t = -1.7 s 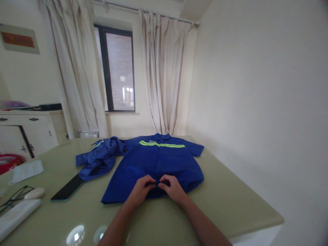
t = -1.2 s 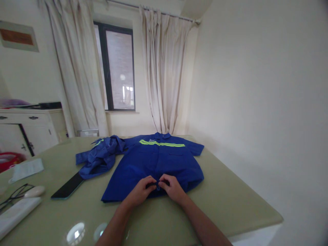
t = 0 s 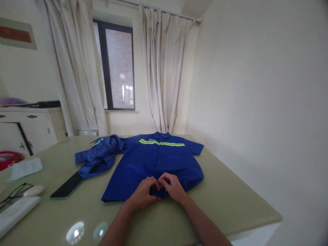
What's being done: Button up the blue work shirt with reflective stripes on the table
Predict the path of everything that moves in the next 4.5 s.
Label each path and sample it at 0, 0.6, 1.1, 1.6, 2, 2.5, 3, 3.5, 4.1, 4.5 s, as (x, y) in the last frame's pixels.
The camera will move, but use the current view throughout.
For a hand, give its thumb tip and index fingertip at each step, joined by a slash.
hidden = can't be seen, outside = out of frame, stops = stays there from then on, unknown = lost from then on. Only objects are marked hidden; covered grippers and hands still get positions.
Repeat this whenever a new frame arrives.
left hand: (159, 198)/(158, 191) (151, 184)/(158, 183) (155, 178)/(156, 179) (157, 178)/(160, 174) (158, 174)/(161, 174) (157, 174)/(158, 174) (155, 175)/(159, 173) (157, 178)/(158, 178) (156, 176)/(159, 176) (160, 174)/(158, 175)
right hand: (159, 179)/(159, 183) (155, 187)/(155, 178) (163, 177)/(164, 175) (165, 174)/(164, 167) (164, 176)/(161, 172) (166, 175)/(161, 174) (163, 174)/(162, 176) (163, 175)/(162, 175) (162, 174)/(159, 180) (162, 177)/(159, 177)

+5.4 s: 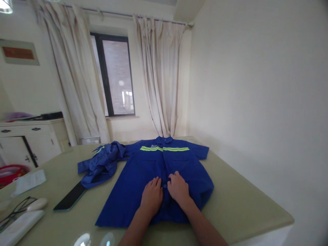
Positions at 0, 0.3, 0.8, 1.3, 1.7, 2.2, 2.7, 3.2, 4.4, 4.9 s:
blue work shirt with reflective stripes: (164, 170) (163, 181) (165, 184) (165, 183) (165, 184) (165, 184) (165, 184) (165, 185) (168, 199) (167, 201)
left hand: (160, 188)/(162, 180) (158, 185)/(159, 189) (161, 183)/(163, 180) (162, 180)/(163, 180) (161, 177)/(163, 177) (161, 180)/(164, 181) (163, 177)/(165, 180) (163, 183)/(167, 180) (163, 182)/(165, 182) (162, 180)/(165, 182)

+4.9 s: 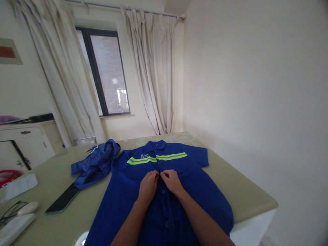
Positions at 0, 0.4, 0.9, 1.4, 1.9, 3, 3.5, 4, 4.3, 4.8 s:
left hand: (157, 176)/(159, 178) (155, 176)/(158, 171) (157, 176)/(159, 175) (157, 178)/(159, 177) stops

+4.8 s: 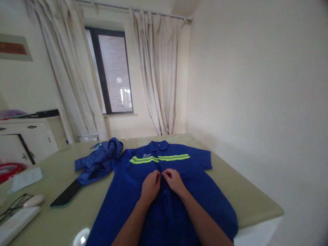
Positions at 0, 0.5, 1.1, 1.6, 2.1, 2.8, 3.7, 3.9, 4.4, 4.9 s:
blue work shirt with reflective stripes: (165, 195) (164, 196) (164, 196) (164, 196) (166, 212) (169, 215) stops
left hand: (158, 176)/(160, 178) (161, 175)/(161, 178) (159, 179)/(160, 178) (159, 178)/(159, 171) (154, 180)/(154, 183) (158, 177)/(161, 175) (159, 175)/(161, 176) (158, 175)/(162, 176) (157, 174)/(160, 172) (158, 174)/(160, 173)

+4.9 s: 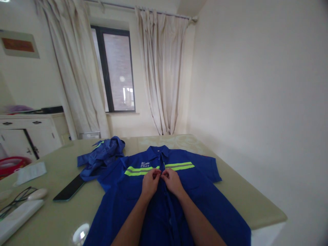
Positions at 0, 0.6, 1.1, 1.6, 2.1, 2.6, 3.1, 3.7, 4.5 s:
blue work shirt with reflective stripes: (168, 215) (168, 216) (169, 216) (167, 222) (169, 224) (169, 225) stops
left hand: (159, 173)/(161, 173) (161, 176)/(164, 173) (163, 175)/(162, 169) (157, 178)/(157, 181) (160, 173)/(161, 172) stops
right hand: (163, 176)/(162, 177) (164, 172)/(162, 176) (168, 175)/(164, 172) (160, 170)/(162, 169) (165, 171)/(163, 170) (163, 169)/(161, 174) (163, 172)/(162, 173) stops

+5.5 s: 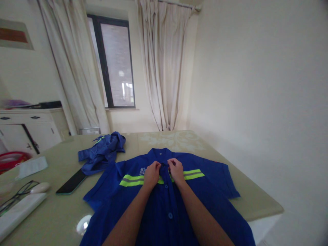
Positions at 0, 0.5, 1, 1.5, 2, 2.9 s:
blue work shirt with reflective stripes: (169, 217) (169, 218) (169, 215) (160, 198) (163, 172) (162, 166)
left hand: (159, 165)/(161, 166) (158, 168)/(160, 166) (158, 165)/(159, 164) (153, 156)/(156, 156) (160, 154)/(163, 149) (141, 150)/(140, 153)
right hand: (169, 160)/(167, 162) (167, 165)/(165, 164) (169, 162)/(165, 162) (156, 197)/(156, 180) (159, 161)/(157, 154) (159, 160)/(160, 151)

